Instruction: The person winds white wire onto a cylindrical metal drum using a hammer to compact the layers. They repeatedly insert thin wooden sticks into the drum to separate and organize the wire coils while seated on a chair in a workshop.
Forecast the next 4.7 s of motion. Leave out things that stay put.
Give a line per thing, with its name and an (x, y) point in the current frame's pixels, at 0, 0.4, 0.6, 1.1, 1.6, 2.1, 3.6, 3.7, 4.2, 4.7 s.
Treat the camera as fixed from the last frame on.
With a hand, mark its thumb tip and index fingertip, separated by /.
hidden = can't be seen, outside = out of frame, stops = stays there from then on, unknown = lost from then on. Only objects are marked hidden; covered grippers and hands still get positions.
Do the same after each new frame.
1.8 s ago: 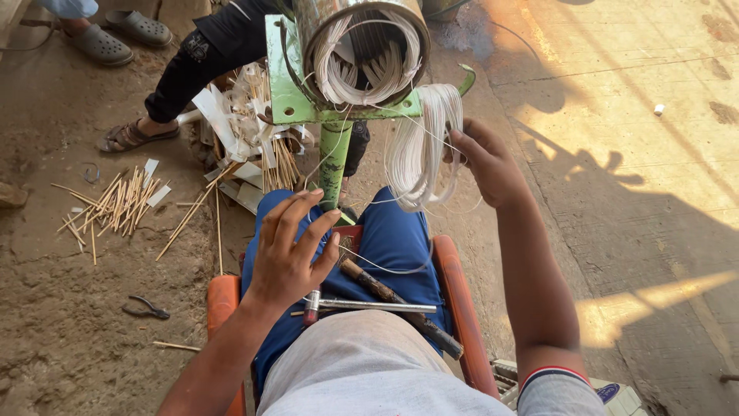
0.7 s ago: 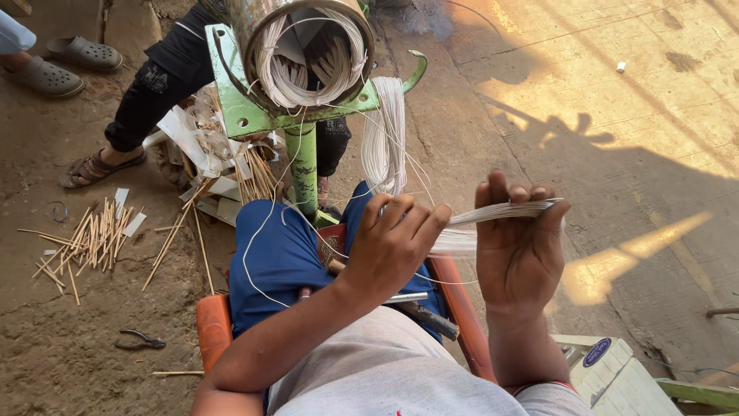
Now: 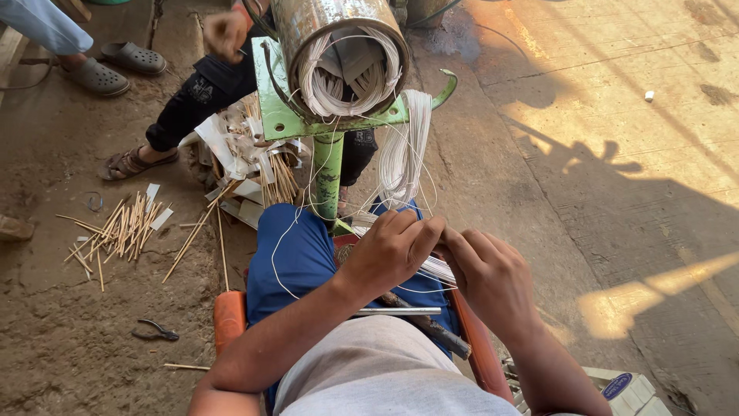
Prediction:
white wire coil: (416, 248) (427, 260) (444, 247) (449, 250) (455, 238) (444, 247) (424, 264) (425, 265) (425, 262) (418, 268)
left hand: (434, 239)/(439, 222) (409, 228)/(431, 205) (405, 222)/(420, 193) (438, 218)/(459, 201) (427, 222)/(433, 211) (427, 232)/(427, 223) (418, 244)/(420, 238) (416, 240)/(418, 236) (418, 247)/(415, 246) (426, 248)/(421, 242)
right hand: (435, 255)/(444, 233) (452, 244)/(455, 234) (470, 236)/(469, 224) (464, 237)/(467, 223) (434, 159)/(422, 140) (448, 140)/(439, 131) (433, 261)/(436, 237) (434, 257)/(441, 235) (445, 254)/(453, 246) (439, 252)/(449, 241)

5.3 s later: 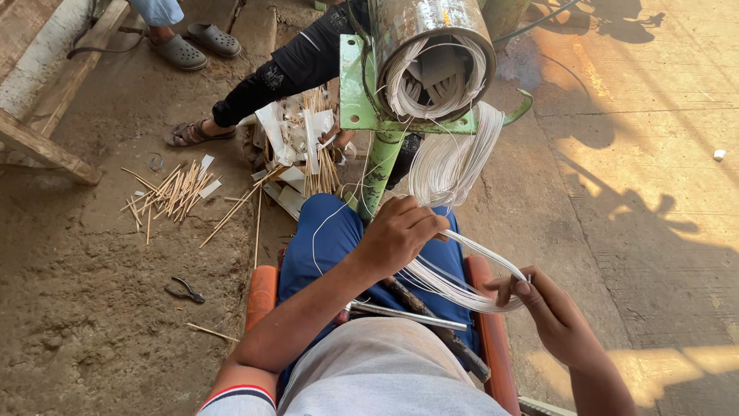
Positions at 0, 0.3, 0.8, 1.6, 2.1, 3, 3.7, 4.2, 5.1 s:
white wire coil: (462, 272) (435, 266) (433, 269) (501, 254) (456, 268) (408, 283) (412, 296) (420, 302) (420, 285)
left hand: (446, 237)/(445, 227) (483, 266)/(490, 249) (483, 277)/(494, 263) (482, 355)/(507, 331) (375, 305)/(398, 285) (376, 293)/(396, 319) (387, 292)/(404, 319) (397, 347)/(423, 335) (394, 282)/(428, 234)
right hand: (521, 282)/(506, 289) (508, 289)/(492, 293) (498, 289)/(483, 291) (610, 298)/(576, 305) (566, 276)/(537, 276) (431, 287)/(431, 252) (428, 274)/(420, 251) (455, 270)/(443, 247) (459, 271)/(482, 227)

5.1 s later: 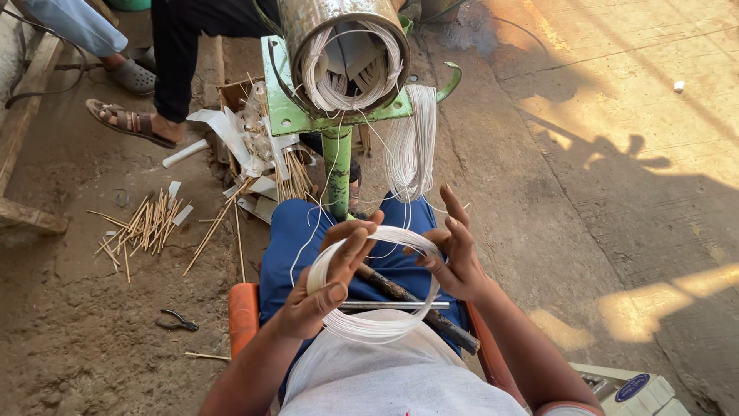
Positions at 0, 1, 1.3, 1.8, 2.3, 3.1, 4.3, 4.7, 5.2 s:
white wire coil: (375, 283) (382, 265) (385, 259) (370, 257) (368, 252) (366, 255) (374, 229) (367, 208) (384, 179)
left hand: (340, 288)/(368, 232) (329, 257)/(365, 209) (359, 255)/(390, 201) (336, 258)/(356, 196) (339, 252)/(361, 197) (339, 241)/(369, 201) (341, 214)/(370, 176) (327, 160)/(368, 128) (355, 132)/(385, 101)
right hand: (419, 259)/(433, 211) (399, 312)/(427, 245) (369, 310)/(371, 272) (390, 310)/(395, 287) (402, 301)/(402, 292) (394, 286)/(405, 231) (406, 196)/(408, 173) (396, 208)/(395, 179) (415, 176)/(414, 143)

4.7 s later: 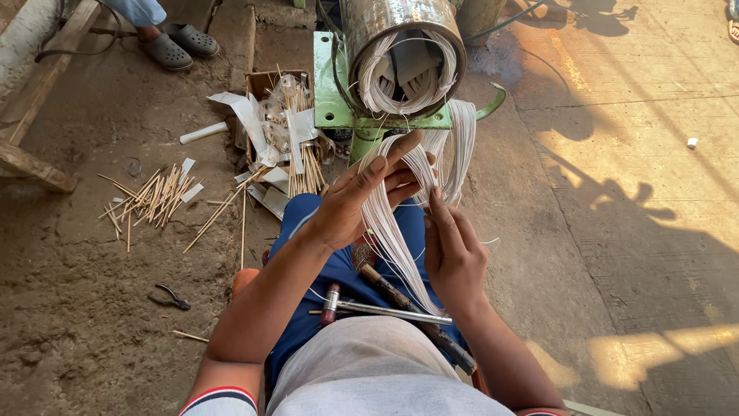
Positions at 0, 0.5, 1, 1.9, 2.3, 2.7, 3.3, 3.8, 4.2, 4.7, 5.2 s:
white wire coil: (402, 214) (422, 188) (435, 175) (435, 163) (434, 161) (439, 161) (441, 153) (440, 167) (425, 155) (424, 145) (432, 135)
left hand: (375, 160)/(414, 135) (408, 138)/(436, 112) (421, 123)/(445, 102) (401, 166)/(440, 153) (397, 138)/(410, 115) (392, 121)/(397, 100) (404, 118)/(397, 102) (398, 130)/(388, 103) (385, 120)/(375, 117) (387, 115)/(394, 99) (389, 111)/(391, 107)
right hand: (428, 217)/(434, 189) (449, 189)/(457, 157) (469, 162)/(470, 123) (466, 150)/(469, 103) (457, 119)/(456, 76) (455, 103)/(457, 78) (461, 99)/(464, 83) (451, 106)/(458, 95) (450, 102)/(451, 93) (446, 107)/(444, 73) (455, 96)/(457, 92)

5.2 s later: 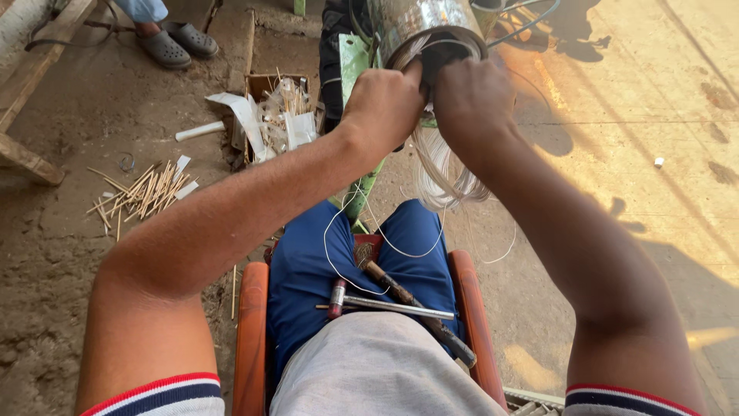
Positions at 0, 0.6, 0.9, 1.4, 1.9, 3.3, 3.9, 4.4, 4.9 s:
white wire coil: (433, 133) (428, 126) (428, 127) (438, 127) (435, 119) (422, 98) (423, 99) (424, 84) (421, 98)
left hand: (395, 108)/(396, 104) (393, 122)/(382, 114) (393, 114)/(383, 110) (394, 120)/(396, 101) (392, 103)/(377, 96) (392, 106)/(399, 93) (396, 127)/(407, 97) (419, 122)/(417, 84) (399, 120)/(404, 88)
right hand: (456, 97)/(458, 95) (461, 119)/(454, 76) (456, 103)/(455, 106) (460, 134)/(440, 112) (447, 100)/(441, 77) (441, 113)/(444, 93) (423, 125)/(430, 101) (421, 115)/(435, 89) (421, 114)/(424, 82)

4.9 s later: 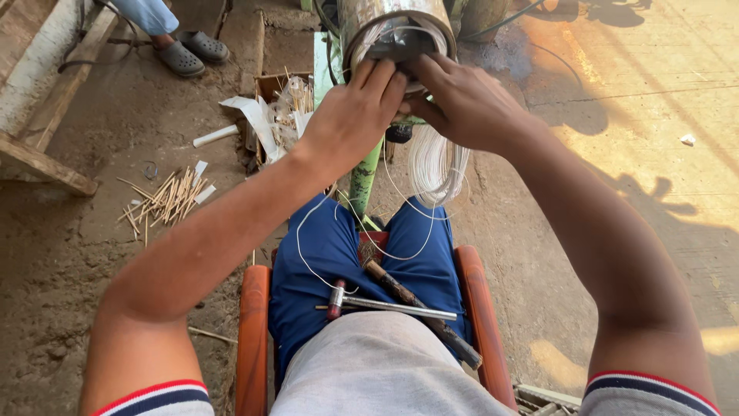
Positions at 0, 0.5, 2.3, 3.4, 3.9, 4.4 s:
bunch of thin wooden sticks: (169, 196) (169, 196) (169, 196) hidden hidden (176, 229)
left hand: (390, 108)/(391, 73) (379, 108)/(389, 95) (303, 161)/(317, 151) (224, 266)/(213, 265) unknown
right hand: (410, 102)/(410, 66) (409, 118)/(410, 98) unknown

